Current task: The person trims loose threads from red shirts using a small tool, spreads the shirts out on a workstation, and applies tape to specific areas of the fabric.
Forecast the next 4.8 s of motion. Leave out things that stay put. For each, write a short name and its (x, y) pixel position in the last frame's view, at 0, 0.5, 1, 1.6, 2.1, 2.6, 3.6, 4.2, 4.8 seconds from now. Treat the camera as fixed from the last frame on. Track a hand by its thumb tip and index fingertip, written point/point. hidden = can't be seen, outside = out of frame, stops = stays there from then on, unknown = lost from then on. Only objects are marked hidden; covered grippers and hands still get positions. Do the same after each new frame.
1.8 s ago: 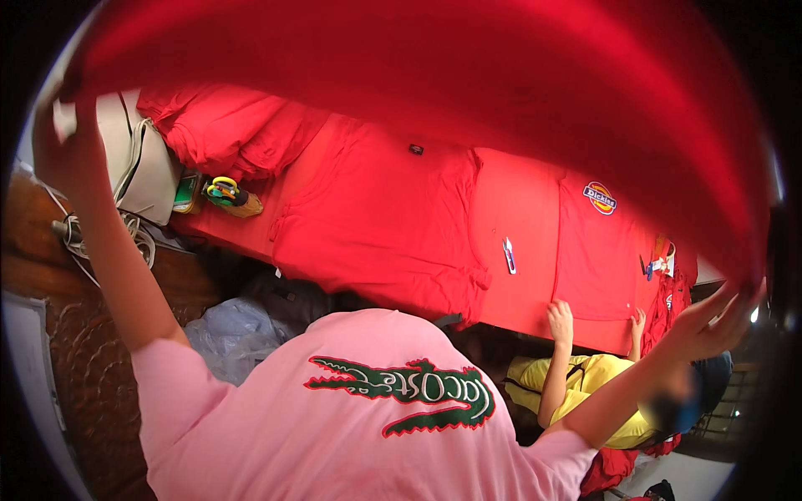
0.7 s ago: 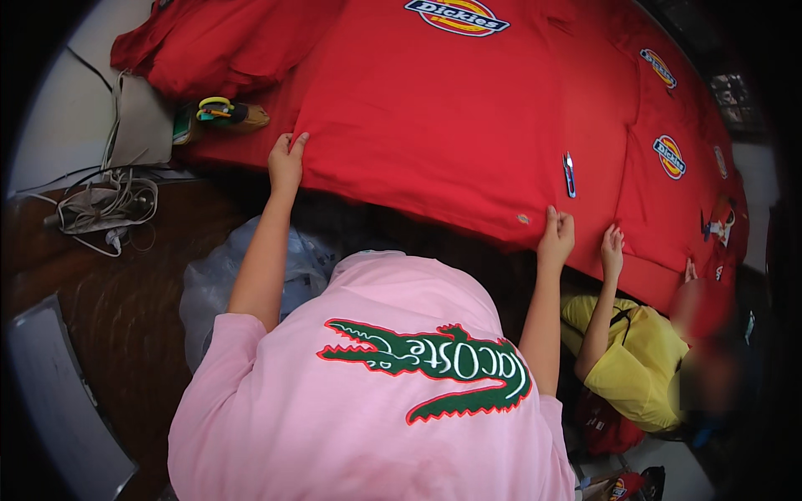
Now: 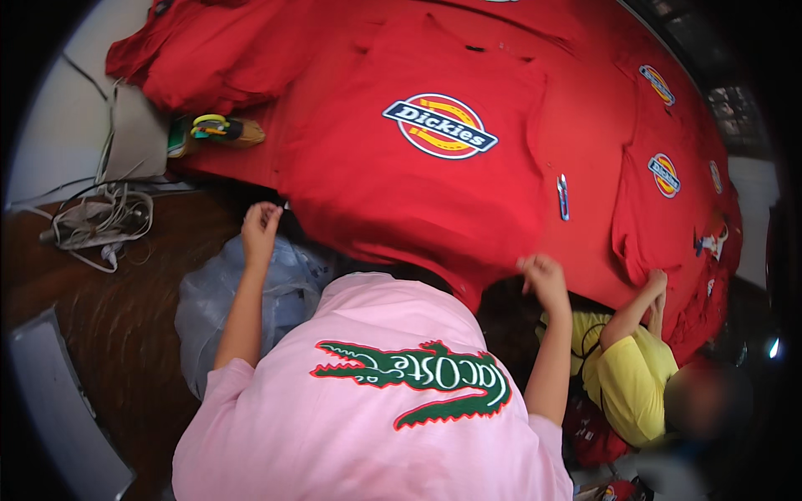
red tank top with Dickies logo: (424, 163) (429, 158) (428, 157) (420, 142) (431, 148) (438, 155) (424, 164) (424, 157) (429, 157)
blue thread snips: (563, 198) (563, 198) (563, 198) (563, 198) (563, 198) (548, 202) (518, 210) (515, 204) (566, 195)
left hand: (279, 210)/(273, 209) (361, 169)/(359, 151) (383, 152)/(383, 143) (379, 127)/(382, 133) (375, 131)/(376, 137) (435, 158)/(436, 139) (500, 189)/(497, 191) (510, 189)/(507, 184) (345, 189)/(350, 192)
right hand: (521, 262)/(525, 274) (482, 169)/(491, 157) (397, 147)/(400, 139) (389, 136)/(394, 129) (398, 145)/(397, 137) (548, 187)/(550, 172) (510, 212)/(516, 212) (509, 202)/(515, 205) (554, 187)/(564, 183)

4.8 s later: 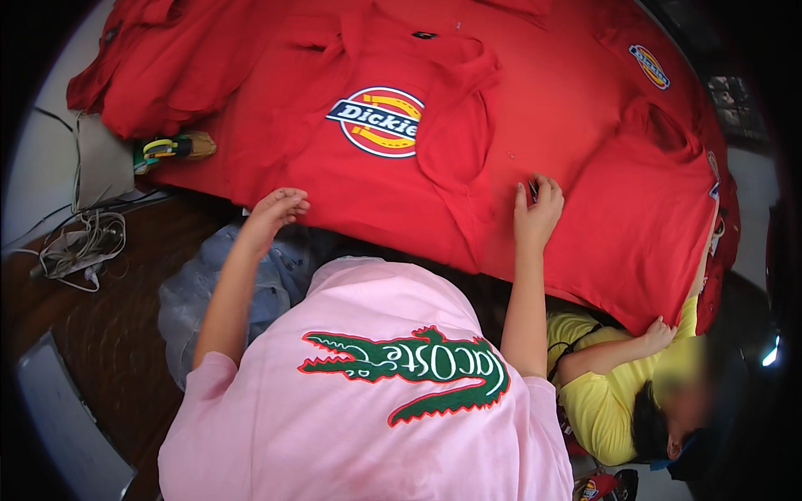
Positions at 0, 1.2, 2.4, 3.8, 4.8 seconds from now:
red tank top with Dickies logo: (376, 157) (374, 186) (378, 186) (358, 169) (361, 178)
blue thread snips: (534, 190) (540, 206) (540, 206) (536, 194) (489, 218)
left hand: (288, 198)/(296, 200) (289, 155)/(299, 155) (358, 134)/(355, 127) (443, 193)/(455, 194) (450, 190)/(454, 174)
right hand: (520, 182)/(532, 177) (480, 208)/(483, 199) (496, 182)/(490, 166) (528, 180)/(541, 173) (475, 195)/(477, 191)

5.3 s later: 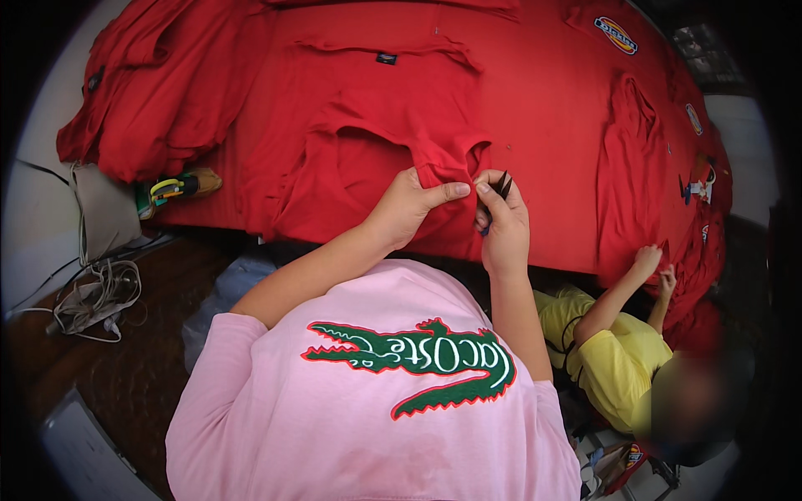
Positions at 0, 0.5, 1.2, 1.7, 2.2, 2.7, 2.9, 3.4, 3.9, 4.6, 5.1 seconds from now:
red tank top with Dickies logo: (373, 188) (369, 187) (371, 190) (372, 190) (373, 190) (372, 192) (372, 191) (363, 183) (369, 200) (366, 157) (362, 107)
blue thread snips: (496, 200) (493, 212) (483, 204) (490, 207) (488, 206) (506, 202) (515, 205) (535, 182) (540, 189) stops
left hand: (464, 189)/(468, 183) (458, 181)/(460, 171) (464, 192)/(464, 181) (464, 193)/(464, 183) (466, 191)/(467, 181) (465, 190)/(465, 178) (464, 190)/(468, 177) (449, 179)/(461, 151) (390, 148)/(376, 142) (296, 87)/(326, 84) outside
right hand: (482, 187)/(480, 186) (482, 209)/(490, 196) (473, 211)/(483, 203) (484, 208)/(489, 199) (479, 213)/(489, 202) (496, 199)/(505, 193) (484, 195)/(494, 175) (529, 185)/(544, 175) (468, 152)/(431, 147) (440, 147)/(433, 152) outside

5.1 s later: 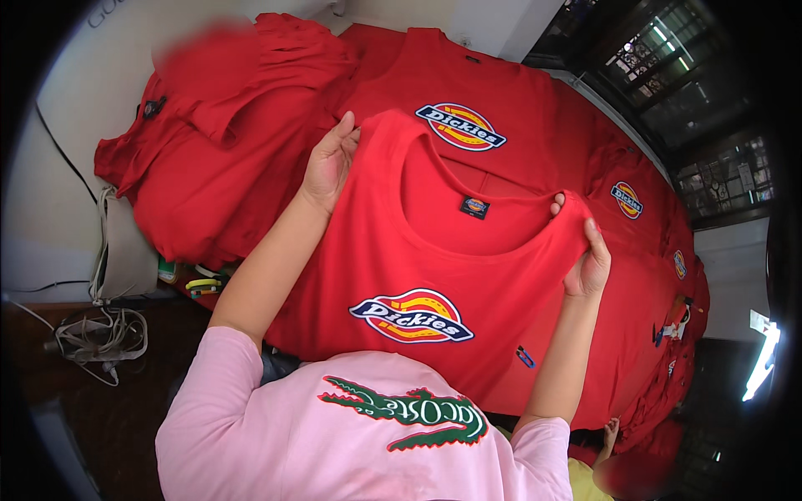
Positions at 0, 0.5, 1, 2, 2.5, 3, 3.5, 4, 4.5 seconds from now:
red tank top with Dickies logo: (414, 313) (431, 318) (414, 403) (429, 387) (420, 393) (414, 394) (434, 383) (441, 491) outside
left hand: (346, 117)/(387, 122) (346, 117)/(398, 134) (237, 95)/(383, 138) (456, 485)/(491, 368) (463, 500)/(490, 396) (461, 490)/(488, 394) (449, 479)/(478, 381) (485, 360)/(511, 326) (171, 75)/(328, 106)
right hand: (598, 218)/(571, 198) (613, 230)/(568, 219) (676, 311)/(606, 248) (491, 442)/(469, 356) (469, 445)/(460, 360) (459, 439)/(462, 355) (433, 454)/(449, 368) (571, 385)/(578, 355) (720, 334)/(683, 294)

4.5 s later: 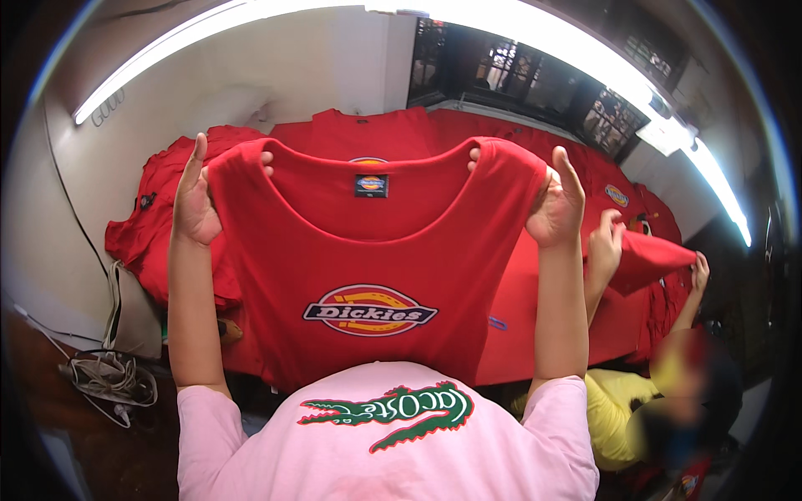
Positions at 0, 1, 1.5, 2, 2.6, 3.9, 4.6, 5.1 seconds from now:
red tank top with Dickies logo: (370, 313) (361, 320) (361, 320) (363, 324) (365, 332) (450, 233) (569, 117) (554, 164)
left hand: (194, 139)/(256, 148) (283, 195)/(296, 211) (291, 313)/(287, 307) (282, 323)/(276, 305) (278, 348)/(272, 344) (210, 210)/(229, 198) (498, 107)/(498, 100) (534, 218)/(537, 220)
right hand: (564, 146)/(498, 146) (462, 223)/(457, 229) (439, 315)/(445, 310) (446, 322)/(466, 318) (469, 346)/(476, 342) (657, 244)/(660, 244) (648, 127)/(650, 126) (607, 211)/(608, 220)

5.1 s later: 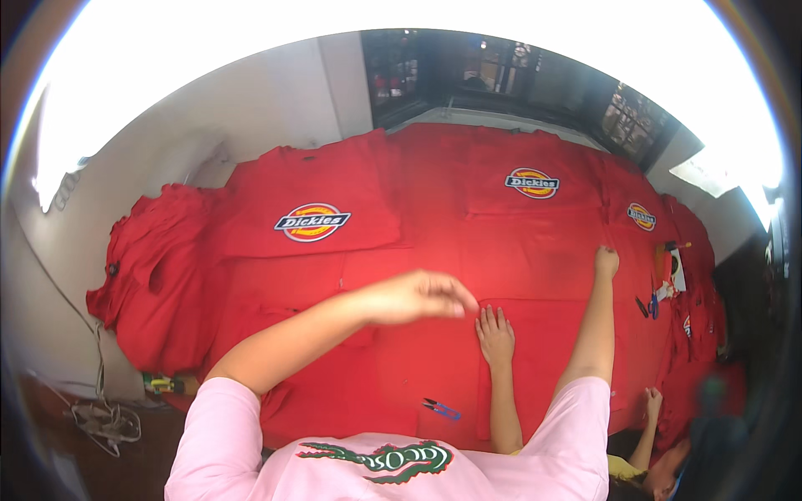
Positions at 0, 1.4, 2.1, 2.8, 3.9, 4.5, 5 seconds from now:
red tank top with Dickies logo: (533, 188) (512, 201) stops
red tank top with plain back: hidden (294, 403) (291, 415) (283, 411) (292, 433) (278, 412) (278, 412)
blue thread snips: (441, 410) hidden hidden (412, 444) (402, 377) (393, 369) (393, 369)
left hand: (461, 312)/(472, 308) (244, 427)/(240, 409) (218, 472)/(218, 470) (214, 401)/(207, 398) (280, 367)/(281, 358) (267, 357)/(262, 330) (270, 358)/(264, 329)
right hand: (601, 241)/(602, 251) (420, 406)/(431, 402) (398, 500)/(399, 494) (398, 439)/(409, 437) (394, 374)/(403, 372) (337, 326)/(344, 310) (402, 232)/(411, 228)

